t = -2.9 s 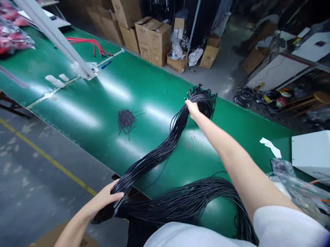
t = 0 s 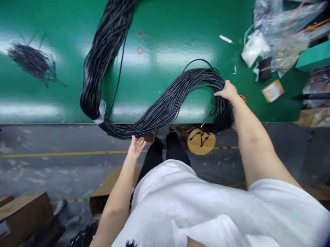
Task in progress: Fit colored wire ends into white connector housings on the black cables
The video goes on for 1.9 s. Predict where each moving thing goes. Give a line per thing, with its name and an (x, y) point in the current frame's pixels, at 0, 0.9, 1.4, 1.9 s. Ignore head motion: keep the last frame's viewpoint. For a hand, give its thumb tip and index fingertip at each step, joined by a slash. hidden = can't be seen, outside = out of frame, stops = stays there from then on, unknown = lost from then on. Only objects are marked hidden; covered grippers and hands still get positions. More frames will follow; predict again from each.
bundle of long black cables: (95, 110) hidden hidden (81, 141)
open brown cardboard box: (150, 136) (150, 136) (120, 130) (135, 136)

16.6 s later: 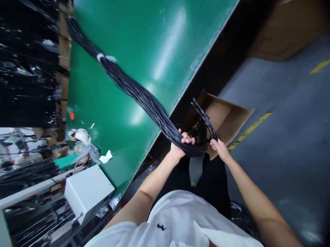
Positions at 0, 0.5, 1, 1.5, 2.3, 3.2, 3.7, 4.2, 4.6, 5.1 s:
bundle of long black cables: (142, 97) (143, 94) (136, 95) (92, 109) (126, 85) (104, 77) (102, 81) (102, 81) (102, 81) (110, 77)
small white-handled blade: (92, 126) (92, 126) (92, 126) (92, 126) (92, 126) (92, 126) (92, 126) (96, 123) (113, 89) (118, 75)
left hand: (181, 130)/(183, 137) (175, 131)/(185, 125) (176, 120)/(179, 120) (160, 149)/(168, 142) (141, 130)/(143, 128) (111, 81)/(116, 77) (115, 95)/(108, 90) (96, 124)/(92, 124) (108, 88)/(112, 89) unknown
right hand: (209, 138)/(207, 141) (203, 140)/(203, 140) (213, 121)/(213, 120) (113, 106)/(121, 115) (178, 121)/(181, 116) (119, 71)/(121, 74) (108, 73)/(109, 77) (97, 68)/(105, 72) (113, 96)/(116, 90) (118, 77)/(121, 77)

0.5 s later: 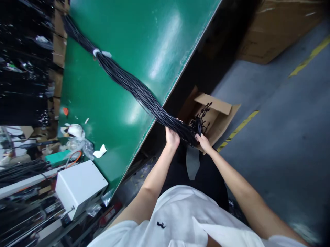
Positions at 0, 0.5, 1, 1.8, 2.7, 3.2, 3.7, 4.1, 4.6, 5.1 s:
bundle of long black cables: (137, 88) (129, 88) (86, 97) (120, 78) (99, 71) (96, 74) (96, 74) (96, 74) (105, 72) (113, 69)
small white-handled blade: (87, 121) (87, 121) (87, 121) (87, 121) (87, 121) (87, 121) (90, 118) (108, 82) (113, 69) (112, 70)
left hand: (167, 123)/(177, 118) (166, 111)/(169, 112) (150, 132)/(157, 128) (133, 120)/(136, 119) (106, 74)/(110, 72) (109, 89)/(102, 83) (90, 119)/(86, 118) (102, 81)/(106, 82) unknown
right hand: (195, 134)/(195, 134) (202, 114)/(203, 113) (107, 96)/(114, 105) (169, 112)/(172, 109) (113, 65)/(115, 68) (103, 66)/(104, 71) (92, 61)/(100, 66) (108, 89)/(110, 84) (112, 71)/(115, 71) (112, 71)/(111, 68)

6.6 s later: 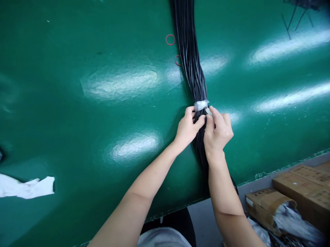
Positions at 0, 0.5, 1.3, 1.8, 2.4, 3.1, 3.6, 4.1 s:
small white-handled blade: (208, 111) (211, 112) (208, 116) (208, 115) (206, 110) (217, 110) (206, 113) (206, 113)
left hand: (204, 116)/(199, 109) (205, 116)/(199, 110) (200, 112)/(196, 107) (198, 112)/(195, 108) (201, 113)/(196, 109) (199, 112)/(195, 111) stops
right hand: (211, 115)/(209, 106) (215, 115)/(212, 107) (212, 120)/(208, 115) (210, 117)/(207, 111) (209, 113)/(208, 106) (230, 111)/(225, 105) (210, 116)/(206, 110) (210, 116)/(205, 110)

